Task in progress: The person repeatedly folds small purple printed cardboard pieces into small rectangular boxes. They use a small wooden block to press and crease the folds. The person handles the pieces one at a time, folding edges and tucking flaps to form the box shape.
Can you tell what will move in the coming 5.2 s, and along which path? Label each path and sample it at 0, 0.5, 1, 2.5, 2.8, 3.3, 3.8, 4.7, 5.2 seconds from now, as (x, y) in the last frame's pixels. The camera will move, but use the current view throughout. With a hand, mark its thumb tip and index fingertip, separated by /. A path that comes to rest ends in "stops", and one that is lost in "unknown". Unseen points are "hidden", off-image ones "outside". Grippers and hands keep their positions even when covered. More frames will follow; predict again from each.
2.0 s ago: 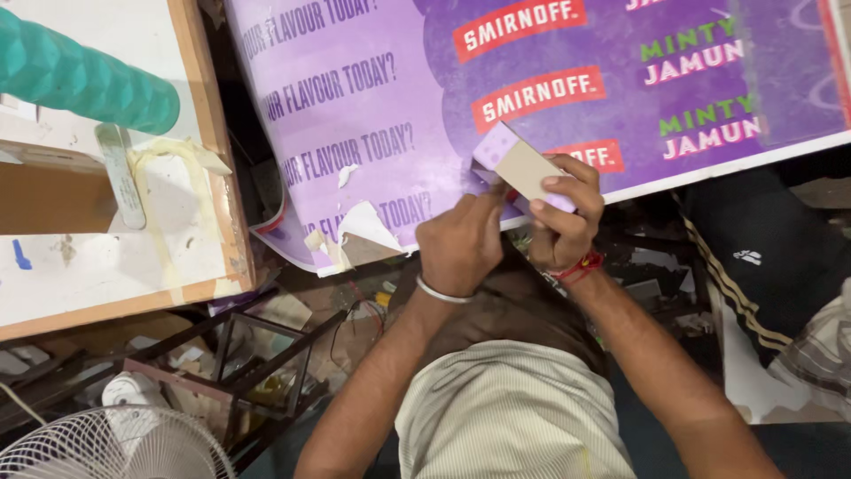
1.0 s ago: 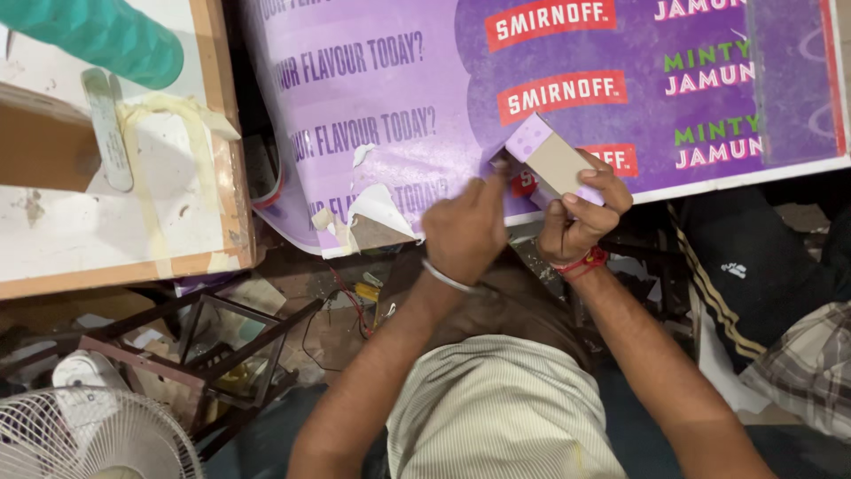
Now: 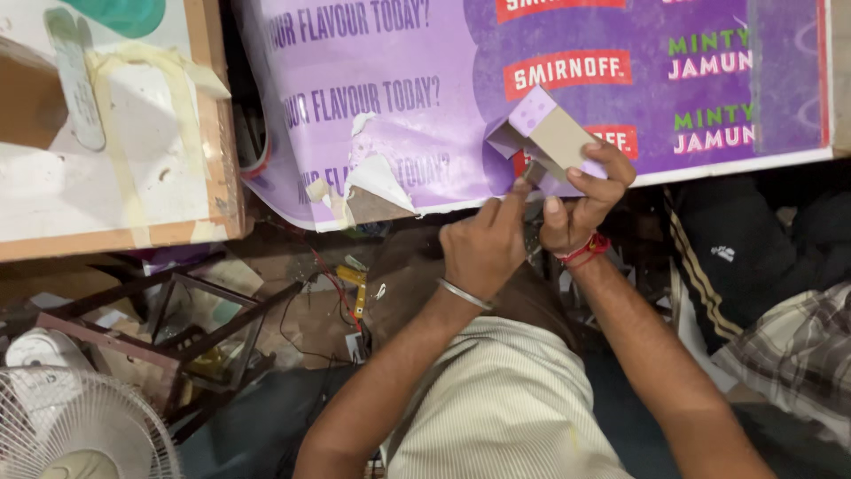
small purple cardboard box: (551, 141) (551, 184) (532, 166) (521, 147) (522, 144) (526, 147) (544, 180) (522, 179) (515, 153)
small wooden creasing block: (529, 176) (514, 179) (498, 183) (536, 189) (495, 169) (481, 171) (528, 210) (522, 220) (457, 195)
left hand: (518, 224)/(524, 199) (492, 208)/(494, 189) (501, 198)/(499, 188) (518, 214)/(524, 187) (493, 197)/(496, 173) (484, 194)/(483, 172) (526, 226)/(521, 217) (525, 225)/(522, 211) (447, 211)/(444, 190)
right hand: (550, 205)/(575, 181) (602, 187)/(645, 170) (556, 177)/(594, 167) (526, 195)/(555, 159) (520, 191)/(554, 156) (518, 196)/(551, 160) (552, 226)/(616, 122) (537, 196)/(565, 153) (542, 149)/(597, 80)

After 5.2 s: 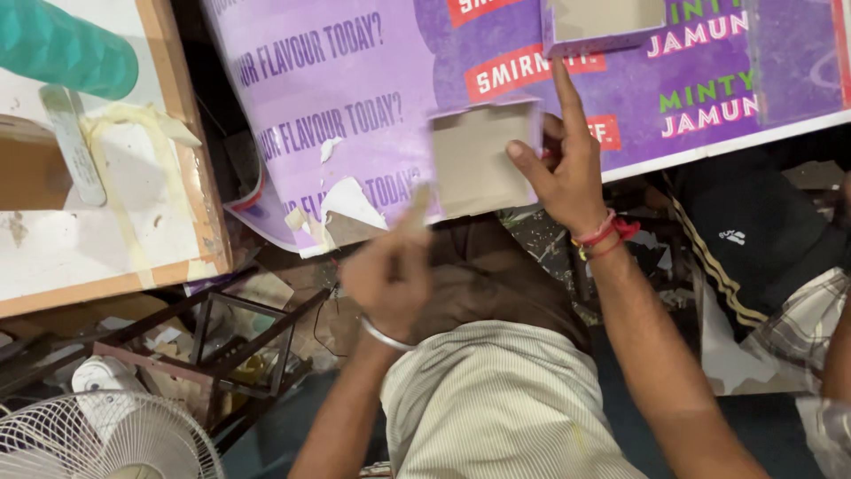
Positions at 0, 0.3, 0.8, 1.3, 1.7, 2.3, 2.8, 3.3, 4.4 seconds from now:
small purple cardboard box: (484, 157) (490, 161) (546, 271) outside hidden hidden hidden hidden hidden
small purple cardboard box: (602, 21) (602, 21) (602, 21) (602, 21) (511, 116) (505, 110) (507, 109) (505, 109) (498, 72)
small wooden creasing block: (416, 209) (368, 142) (371, 120) (384, 130) (388, 134) (380, 150) (380, 150) (380, 150) (404, 143)
left hand: (412, 225)/(405, 205) (368, 158)/(353, 135) (375, 146)/(357, 122) (383, 152)/(370, 128) (384, 159)/(374, 137) (508, 193)/(494, 150) (521, 171)/(515, 155) (517, 169)/(512, 153) (401, 157)/(390, 134)
right hand: (510, 150)/(560, 73) (522, 135)/(519, 89) (511, 232)/(482, 210) (520, 44)/outside (528, 189)/(549, 168) (534, 157)/(539, 138) (532, 146)/(534, 134) (538, 161)/(535, 152) (541, 65)/(566, 5)

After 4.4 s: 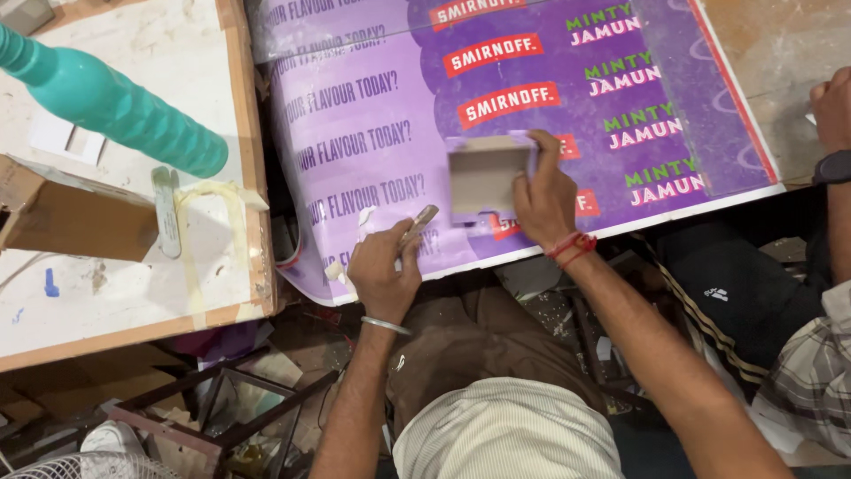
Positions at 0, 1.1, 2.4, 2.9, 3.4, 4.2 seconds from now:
small purple cardboard box: (489, 178) (502, 198) (480, 184) (441, 193) (482, 198) (473, 197)
small wooden creasing block: (418, 226) (476, 221) (487, 228) (447, 215) (488, 245) (433, 209)
left hand: (415, 237)/(407, 220) (470, 239)/(478, 214) (483, 252)/(487, 239) (457, 235)/(452, 228) (481, 266)/(491, 239) (434, 242)/(434, 211)
right hand: (520, 172)/(533, 134) (507, 235)/(507, 202) (495, 250)/(486, 202) (453, 195)/(416, 166) (486, 222)/(486, 196) (476, 225)/(478, 196)

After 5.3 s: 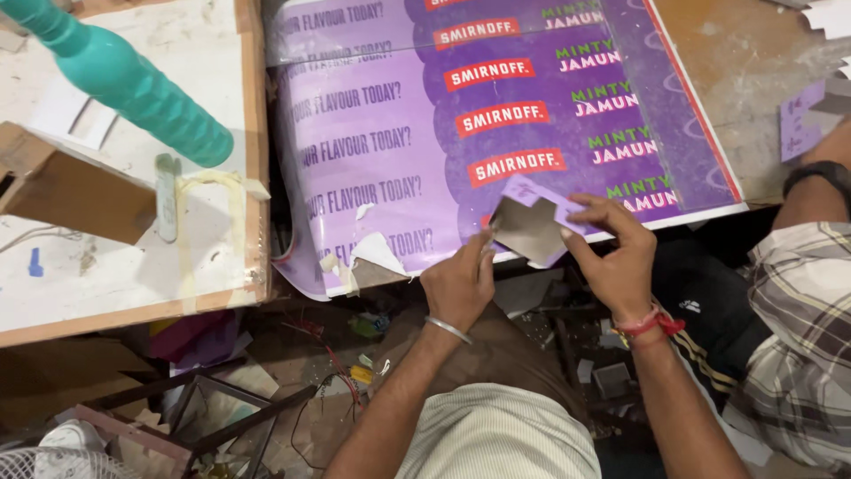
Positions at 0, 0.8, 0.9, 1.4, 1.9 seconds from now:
small purple cardboard box: (535, 221) (516, 208) (530, 212) (511, 233) (506, 232)
small wooden creasing block: (485, 238) (477, 228) (486, 227) (476, 235) (463, 228)
left hand: (492, 252)/(489, 230) (480, 245)/(473, 222) (488, 245)/(483, 220) (481, 258)/(482, 232) (461, 256)/(465, 227)
right hand: (567, 233)/(572, 213) (553, 210)/(563, 178) (570, 221)/(591, 191) (525, 254)/(533, 231) (523, 245)/(526, 227)

